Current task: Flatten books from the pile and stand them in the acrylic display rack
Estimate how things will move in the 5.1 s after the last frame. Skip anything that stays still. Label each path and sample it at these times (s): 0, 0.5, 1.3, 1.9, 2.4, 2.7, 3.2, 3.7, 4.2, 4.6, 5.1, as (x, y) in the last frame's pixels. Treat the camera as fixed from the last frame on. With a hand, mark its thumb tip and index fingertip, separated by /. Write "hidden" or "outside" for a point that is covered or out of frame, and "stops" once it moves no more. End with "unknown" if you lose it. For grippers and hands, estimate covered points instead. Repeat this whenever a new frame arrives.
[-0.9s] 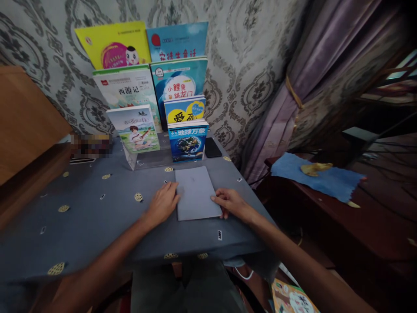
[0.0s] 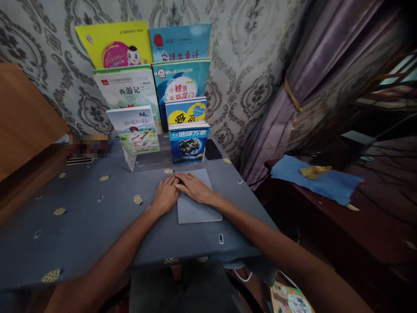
thin grey book: (197, 197) (197, 197) (194, 196) (187, 198) (187, 198) (187, 197) (191, 198) (190, 198) (191, 191) stops
left hand: (179, 187)/(181, 178) (179, 187)/(180, 180) (178, 185)/(183, 182) (209, 185)/(204, 181) (208, 182)/(203, 180) (209, 187)/(204, 182) (204, 230)/(208, 204) (200, 231)/(207, 210) (206, 218)/(208, 207) (204, 213)/(210, 206) (204, 221)/(207, 209)
right hand: (175, 186)/(172, 176) (181, 185)/(179, 176) (209, 169)/(202, 167) (212, 162)/(206, 165) (214, 161)/(207, 165) (212, 165)/(205, 169) (208, 172)/(204, 176) (203, 185)/(201, 192) (218, 208)/(209, 211) (218, 207)/(208, 206) (215, 220)/(207, 220)

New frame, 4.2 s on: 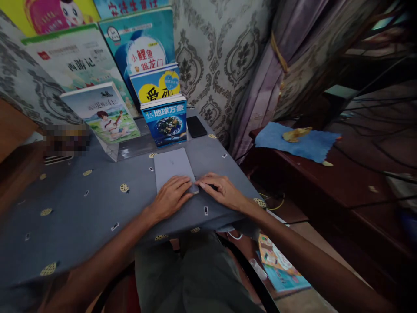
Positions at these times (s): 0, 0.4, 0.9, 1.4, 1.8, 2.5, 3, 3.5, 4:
thin grey book: (175, 172) (175, 173) (174, 173) (173, 174) (173, 173) (175, 175) (178, 175) (178, 175) (154, 169)
left hand: (192, 195)/(194, 184) (189, 190)/(195, 184) (190, 198)/(193, 186) (163, 213)/(171, 201) (161, 210)/(169, 202) (163, 204)/(168, 203) (165, 173)/(163, 163) (162, 162)/(162, 157) (133, 151)/(139, 148)
right hand: (200, 184)/(194, 188) (201, 183)/(192, 183) (199, 195)/(193, 196) (190, 202)/(184, 199) (164, 208)/(161, 190) (164, 165)/(168, 153) (168, 163)/(172, 152) (172, 159)/(176, 150) (166, 150)/(163, 150)

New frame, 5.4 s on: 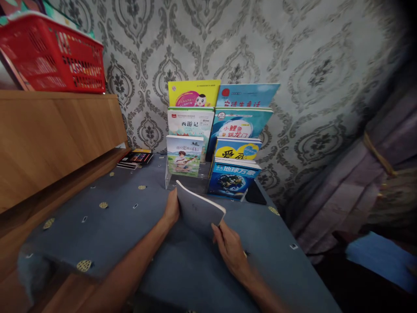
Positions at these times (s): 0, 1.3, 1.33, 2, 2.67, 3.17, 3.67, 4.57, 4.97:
thin grey book: (199, 212) (201, 202) (201, 202) (182, 169) (180, 147) (182, 149) (185, 155) stops
left hand: (181, 183)/(187, 189) (184, 184)/(179, 196) (183, 183)/(179, 195) (162, 157)/(165, 167) (160, 143)/(164, 153) (163, 143)/(168, 152) (168, 146)/(169, 156) (171, 157)/(171, 153) (169, 157)/(171, 154)
right hand: (212, 225)/(214, 237) (215, 216)/(215, 224) (214, 216)/(214, 223) (199, 176)/(197, 183) (199, 154)/(195, 159) (199, 155)/(197, 161) (199, 160)/(196, 155) (196, 163)/(202, 148) (197, 163)/(201, 149)

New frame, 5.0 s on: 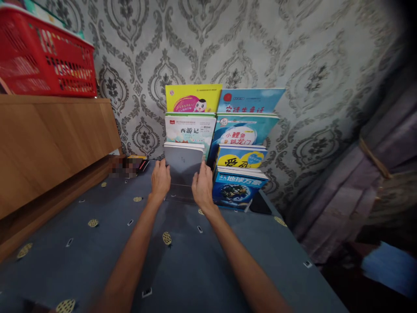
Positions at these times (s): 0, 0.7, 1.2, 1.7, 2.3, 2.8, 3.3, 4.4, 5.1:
left hand: (167, 167)/(168, 163) (169, 168)/(168, 159) (170, 169)/(168, 160) (170, 169)/(167, 160) (170, 167)/(167, 151) (169, 167)/(167, 150) (170, 167)/(168, 151) (142, 178)/(142, 175) (143, 181)/(141, 173)
right hand: (197, 173)/(201, 157) (198, 172)/(201, 157) (194, 174)/(197, 160) (180, 183)/(172, 177) (195, 171)/(209, 154) (193, 170)/(204, 153) (193, 171)/(203, 155) (148, 226)/(144, 220) (147, 226)/(144, 221)

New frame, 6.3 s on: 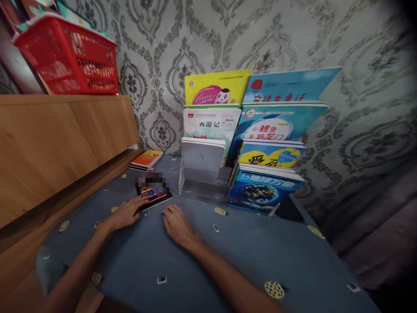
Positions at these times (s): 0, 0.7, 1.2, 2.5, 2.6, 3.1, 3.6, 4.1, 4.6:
black book with colourful pictures: (154, 191) (152, 195) (155, 208) (280, 298) (288, 302) outside (309, 302) (288, 289) (287, 291)
left hand: (136, 212)/(148, 201) (149, 182)/(148, 179) (150, 190)/(149, 186) (194, 223)/(181, 216) (198, 225)/(186, 218) (216, 244)/(213, 240) (216, 243)/(216, 230) (223, 241)/(223, 232) (225, 243)/(226, 228)
right hand: (165, 217)/(161, 215) (164, 217)/(160, 215) (184, 240)/(177, 238) (219, 263)/(214, 269) (219, 262)/(215, 268) (223, 246)/(216, 247) (222, 242)/(219, 226) (256, 246)/(256, 230) (256, 246)/(255, 230)

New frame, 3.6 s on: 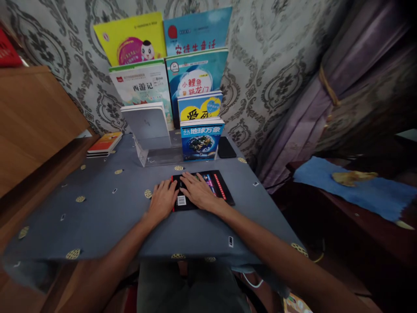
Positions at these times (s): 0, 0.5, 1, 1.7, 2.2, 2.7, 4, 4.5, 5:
black book with colourful pictures: (202, 190) (199, 190) (198, 191) (203, 203) (203, 201) (206, 202) (202, 201) (203, 202) (211, 216)
left hand: (177, 190)/(177, 182) (181, 187)/(182, 182) (183, 188)/(184, 178) (182, 192)/(187, 188) (182, 195)/(186, 187) (184, 196)/(187, 187) (186, 203)/(187, 187) (186, 203)/(187, 187) (193, 235)/(193, 202)
right hand: (181, 188)/(179, 179) (204, 182)/(206, 172) (204, 182)/(205, 172) (220, 204)/(225, 207) (173, 189)/(170, 181) (194, 184)/(192, 174) (206, 212)/(203, 195) (198, 252)/(190, 230) (220, 257)/(206, 244)

